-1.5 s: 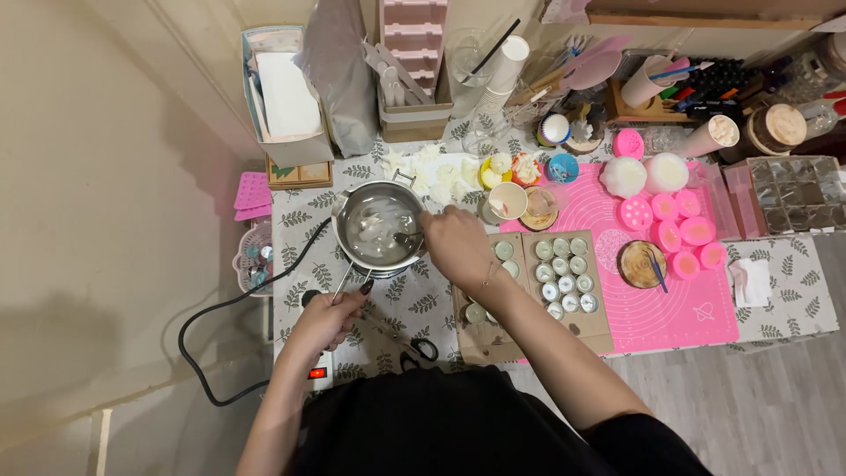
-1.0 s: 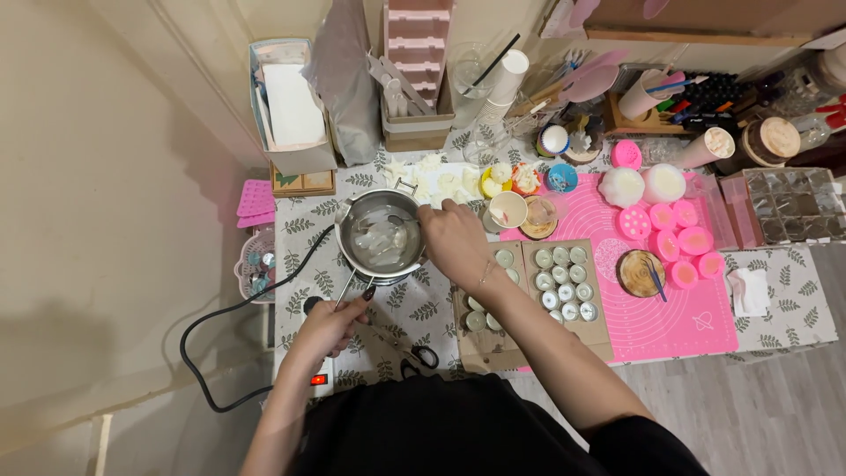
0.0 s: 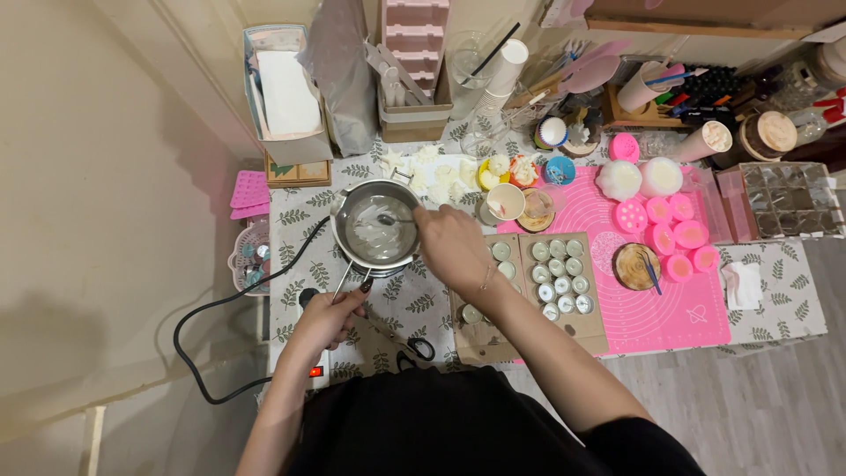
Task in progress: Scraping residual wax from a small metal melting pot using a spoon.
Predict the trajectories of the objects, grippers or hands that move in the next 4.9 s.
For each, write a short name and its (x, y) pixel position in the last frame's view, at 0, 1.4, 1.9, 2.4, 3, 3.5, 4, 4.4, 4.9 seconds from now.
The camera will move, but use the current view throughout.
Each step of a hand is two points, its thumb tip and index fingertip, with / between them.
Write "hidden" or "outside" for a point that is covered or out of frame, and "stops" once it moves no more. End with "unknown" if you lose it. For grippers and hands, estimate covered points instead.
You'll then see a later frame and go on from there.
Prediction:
metal spoon: (398, 221) (414, 224) (418, 222) (430, 221) (418, 221) (416, 222) (417, 222) (414, 223) (401, 217)
right hand: (432, 235)/(423, 217) (439, 232)/(438, 228) (439, 231)/(443, 229) (440, 223)/(442, 220) (436, 227)/(439, 226) (436, 228)/(440, 226) (431, 225)/(435, 224) (428, 228)/(431, 221) (418, 226)/(421, 224)

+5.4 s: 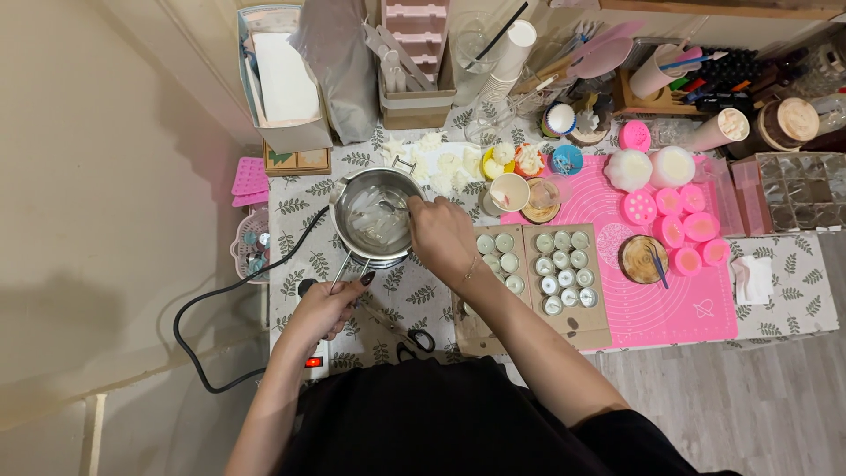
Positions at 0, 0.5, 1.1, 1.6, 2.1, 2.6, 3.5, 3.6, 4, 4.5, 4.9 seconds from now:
metal spoon: (398, 206) (398, 207) (398, 208) (397, 210) (399, 220) (390, 216) (385, 217) (388, 215) (385, 220) (391, 220) (379, 221)
right hand: (414, 218)/(415, 215) (416, 220)/(416, 218) (417, 222)/(413, 215) (418, 226)/(414, 218) (417, 224)/(417, 221) (404, 229)/(405, 227) (403, 232)/(398, 224) (404, 230)/(402, 222) (404, 234)/(400, 228) (406, 233)/(406, 231) (398, 234)/(396, 232)

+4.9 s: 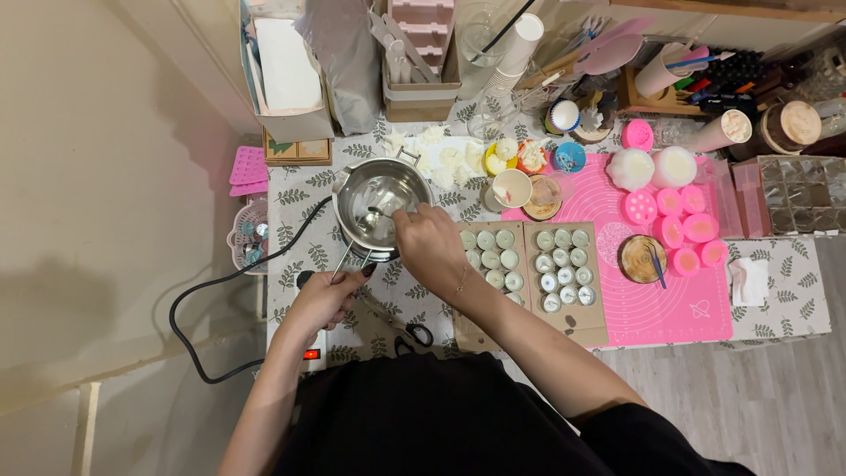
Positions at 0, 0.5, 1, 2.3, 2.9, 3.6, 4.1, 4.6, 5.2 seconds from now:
metal spoon: (383, 214) (392, 218) (403, 222) (385, 210) (396, 209) (402, 215) (399, 220) (394, 216) (391, 213)
right hand: (403, 229)/(401, 226) (413, 228)/(409, 223) (423, 229)/(423, 234) (409, 227)/(403, 218) (422, 221)/(416, 215) (430, 225)/(418, 211) (431, 227)/(411, 213) (425, 229)/(404, 214) (424, 227)/(403, 209)

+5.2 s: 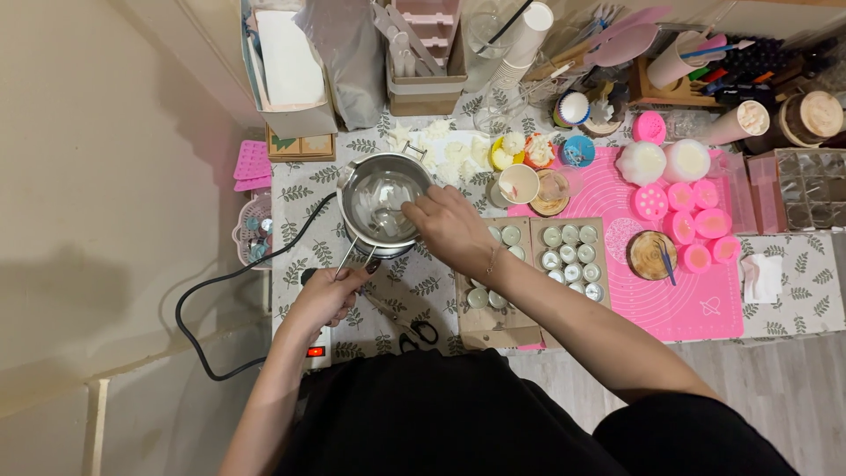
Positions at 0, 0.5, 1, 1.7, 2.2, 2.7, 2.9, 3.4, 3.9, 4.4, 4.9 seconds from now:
metal spoon: (394, 210) (394, 213) (407, 214) (383, 199) (419, 217) (389, 191) (415, 190) (400, 186) (419, 194) (395, 187) (421, 201)
left hand: (368, 272)/(354, 291) (366, 272)/(354, 291) (367, 274)/(354, 292) (365, 275)/(358, 292) (366, 271)/(356, 289) (368, 270)/(359, 288) (366, 271)/(358, 288) (368, 274)/(366, 288) (370, 273)/(358, 292) (364, 277)/(372, 283) (366, 276)/(370, 284)
right hand: (427, 225)/(405, 207) (429, 226)/(407, 210) (440, 224)/(422, 209) (404, 214)/(393, 206) (445, 227)/(438, 223) (408, 203)/(403, 197) (434, 201)/(427, 190) (414, 198)/(412, 191) (440, 201)/(442, 201) (406, 197)/(409, 193) (432, 207)/(438, 200)

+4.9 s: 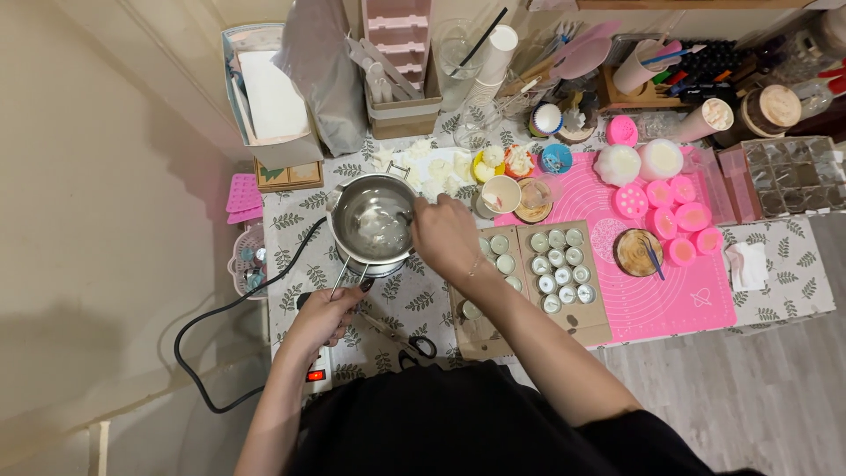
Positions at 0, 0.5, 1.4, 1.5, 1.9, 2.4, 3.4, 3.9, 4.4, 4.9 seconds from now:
metal spoon: (406, 217) (378, 233) (407, 222) (407, 223) (401, 218) (406, 214) (372, 228) (378, 235) (370, 231) (369, 224)
left hand: (358, 294)/(364, 301) (359, 294)/(360, 306) (354, 296)/(362, 301) (355, 296)/(362, 302) (360, 294)/(356, 312) (361, 297)/(349, 317) stops
right hand: (416, 222)/(422, 215) (397, 230)/(395, 229) (431, 225)/(431, 221) (432, 227)/(430, 221) (426, 223)/(427, 218) (422, 213)/(423, 214) (391, 241)/(389, 228) (394, 238)/(395, 236) (384, 243)/(386, 238) (383, 232)/(387, 231)

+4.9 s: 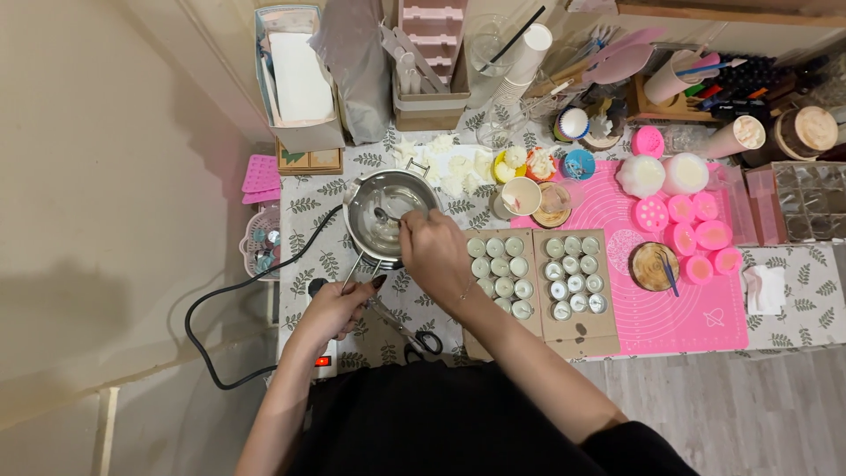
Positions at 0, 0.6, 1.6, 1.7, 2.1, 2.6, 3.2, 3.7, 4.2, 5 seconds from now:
metal spoon: (390, 217) (387, 215) (389, 211) (392, 218) (388, 207) (403, 212) (398, 214) (424, 213) (408, 212) (390, 215)
right hand: (403, 227)/(407, 226) (397, 222)/(402, 225) (406, 205)/(406, 206) (409, 213)/(407, 212) (399, 210)/(404, 215) (415, 214)/(420, 217) (406, 217)/(408, 219) (436, 213)/(441, 217) (419, 220)/(421, 217) (408, 226)/(406, 225)

